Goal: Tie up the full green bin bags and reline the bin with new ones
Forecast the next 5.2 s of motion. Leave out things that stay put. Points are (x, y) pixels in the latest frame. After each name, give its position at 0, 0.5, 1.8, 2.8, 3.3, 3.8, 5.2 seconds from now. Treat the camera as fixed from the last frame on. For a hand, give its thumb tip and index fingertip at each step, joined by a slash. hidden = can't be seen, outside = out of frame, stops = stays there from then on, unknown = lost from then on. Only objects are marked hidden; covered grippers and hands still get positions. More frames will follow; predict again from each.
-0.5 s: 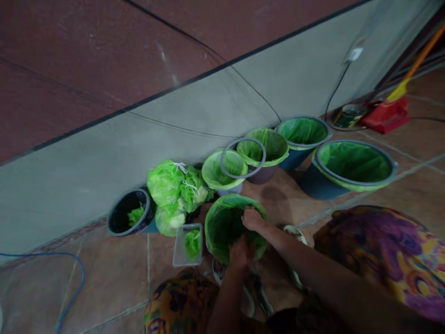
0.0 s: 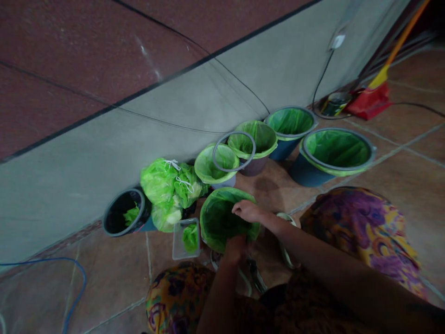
grey plastic bin rim ring: (234, 151) (234, 151) (234, 151) (231, 187) (229, 210) (229, 216) (231, 220)
left hand: (251, 243)/(247, 242) (238, 246)/(241, 248) unknown
right hand: (237, 214)/(232, 217) (253, 233)/(250, 237) unknown

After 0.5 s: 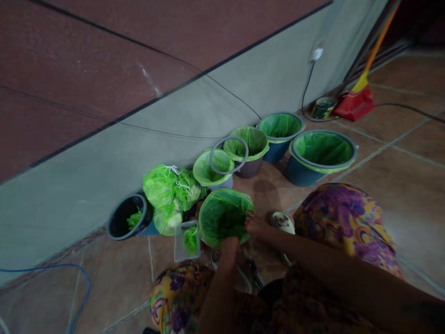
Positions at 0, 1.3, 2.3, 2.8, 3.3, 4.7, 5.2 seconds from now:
grey plastic bin rim ring: (229, 155) (229, 155) (227, 188) (226, 209) (227, 216) stops

